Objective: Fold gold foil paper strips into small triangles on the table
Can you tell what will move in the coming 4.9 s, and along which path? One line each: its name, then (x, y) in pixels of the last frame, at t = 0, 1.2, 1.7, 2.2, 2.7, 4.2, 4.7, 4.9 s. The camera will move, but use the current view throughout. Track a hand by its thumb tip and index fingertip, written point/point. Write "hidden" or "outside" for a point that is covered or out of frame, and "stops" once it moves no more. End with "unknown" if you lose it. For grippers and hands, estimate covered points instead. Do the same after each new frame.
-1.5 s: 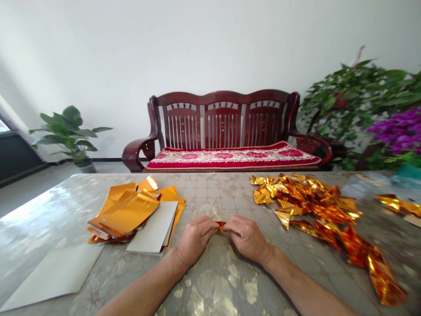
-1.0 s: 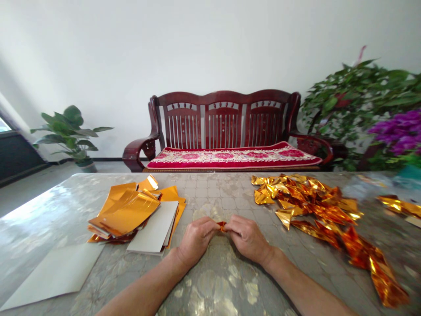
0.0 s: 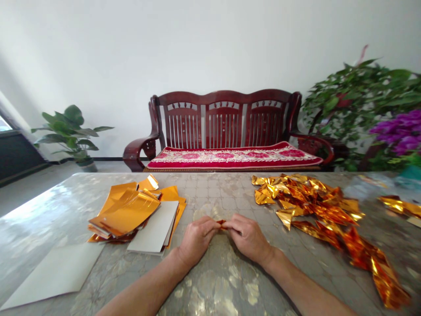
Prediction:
left hand: (218, 228)/(223, 231) (215, 225)/(221, 228) (213, 224)/(220, 224) (212, 223)/(217, 224) (213, 226)/(217, 227) (213, 224)/(213, 231) (213, 224)/(214, 231) (211, 222)/(211, 228)
right hand: (230, 226)/(219, 227) (231, 225)/(222, 225) (230, 222)/(225, 214) (228, 228)/(222, 224) (228, 229)/(229, 232) (227, 229)/(228, 231) (227, 227)/(229, 232) (229, 225)/(225, 227)

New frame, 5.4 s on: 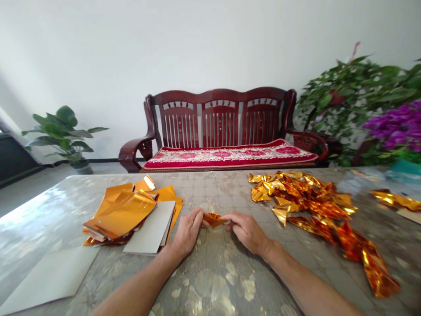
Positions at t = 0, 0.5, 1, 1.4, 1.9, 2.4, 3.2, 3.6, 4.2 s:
right hand: (235, 227)/(219, 221) (229, 220)/(219, 219) (229, 219)/(220, 213) (230, 218)/(220, 213) (232, 220)/(220, 217) (231, 224)/(217, 216) (228, 220)/(220, 219) stops

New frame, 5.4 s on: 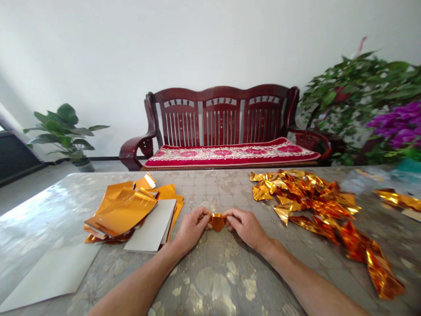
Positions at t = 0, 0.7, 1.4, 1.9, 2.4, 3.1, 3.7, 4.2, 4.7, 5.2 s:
folded gold foil triangle: (218, 221) (219, 220) (219, 222) (219, 225) (220, 227) (220, 222) (221, 218) (248, 186) (328, 172) (331, 182)
left hand: (209, 216)/(212, 219) (211, 220)/(214, 222) (216, 227)/(219, 227) (217, 228)/(221, 232) (218, 231)/(219, 239) (216, 227)/(221, 230) (213, 222)/(217, 217) (208, 217)/(210, 201) (209, 219)/(216, 214) (210, 219)/(217, 217)
right hand: (229, 218)/(222, 218) (229, 217)/(223, 218) (226, 226)/(221, 227) (225, 227)/(219, 231) (226, 229)/(221, 235) (225, 226)/(219, 227) (231, 220)/(222, 219) (260, 193)/(253, 191) (338, 183)/(334, 177) (320, 186)/(310, 178)

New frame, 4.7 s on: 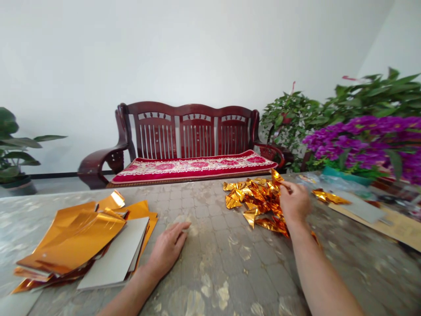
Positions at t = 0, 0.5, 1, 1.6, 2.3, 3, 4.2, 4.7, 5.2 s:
gold foil sheet with white back: (83, 239) (83, 239) (83, 239) (83, 239) (103, 232) (173, 232) (186, 224) (189, 228) (202, 237)
left hand: (184, 233)/(191, 227) (185, 233)/(192, 230) (170, 226)/(178, 219) (125, 216)/(123, 207) (101, 225)/(101, 228) (178, 230)/(180, 236) (193, 252)/(196, 232) (187, 240)/(198, 234) (186, 257)/(206, 247)
right hand: (284, 187)/(282, 183) (274, 191)/(267, 185) (224, 216)/(216, 219) (224, 217)/(216, 221) (223, 216)/(216, 220) (219, 222)/(210, 215) (201, 237)/(197, 240) (211, 225)/(203, 225) (209, 220)/(205, 218)

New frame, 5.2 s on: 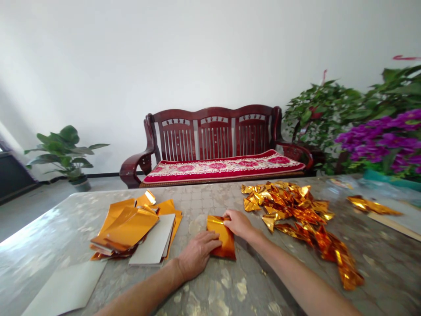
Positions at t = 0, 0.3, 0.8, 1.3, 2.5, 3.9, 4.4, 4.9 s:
gold foil sheet with white back: (221, 236) (220, 206) (219, 218) (219, 218) (219, 219) (219, 218) (215, 218) (211, 221)
left hand: (208, 252)/(225, 245) (203, 228)/(205, 211) (207, 236)/(214, 221) (213, 231)/(216, 235) (210, 229)/(207, 235) (215, 244)/(221, 238) (209, 246)/(214, 241) (215, 253)/(223, 247)
right hand: (227, 221)/(224, 219) (235, 201)/(232, 202) (229, 228)/(227, 233) (229, 231)/(229, 235) (232, 228)/(234, 233) (228, 228)/(230, 219) (237, 223)/(236, 224) (227, 226)/(229, 224)

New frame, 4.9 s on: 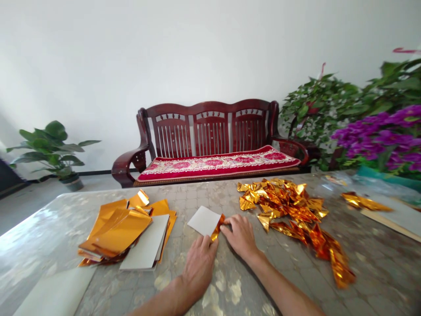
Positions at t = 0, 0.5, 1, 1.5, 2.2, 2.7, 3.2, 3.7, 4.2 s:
gold foil sheet with white back: (206, 222) (202, 226) (202, 226) (201, 230) (203, 243) (202, 249) (218, 218) stops
left hand: (210, 254)/(218, 247) (220, 259)/(231, 255) (211, 245)/(215, 231) (210, 242)/(216, 228) (210, 228)/(211, 221) (209, 224)/(208, 226) (210, 224)/(213, 227) (209, 232)/(210, 237) (208, 226)/(209, 231)
right hand: (223, 226)/(225, 224) (224, 228)/(223, 225) (224, 228)/(218, 222) (220, 232)/(216, 227) (221, 232)/(217, 226) (220, 232)/(217, 231) (229, 225)/(222, 223) (223, 232)/(222, 235) (226, 226)/(225, 230)

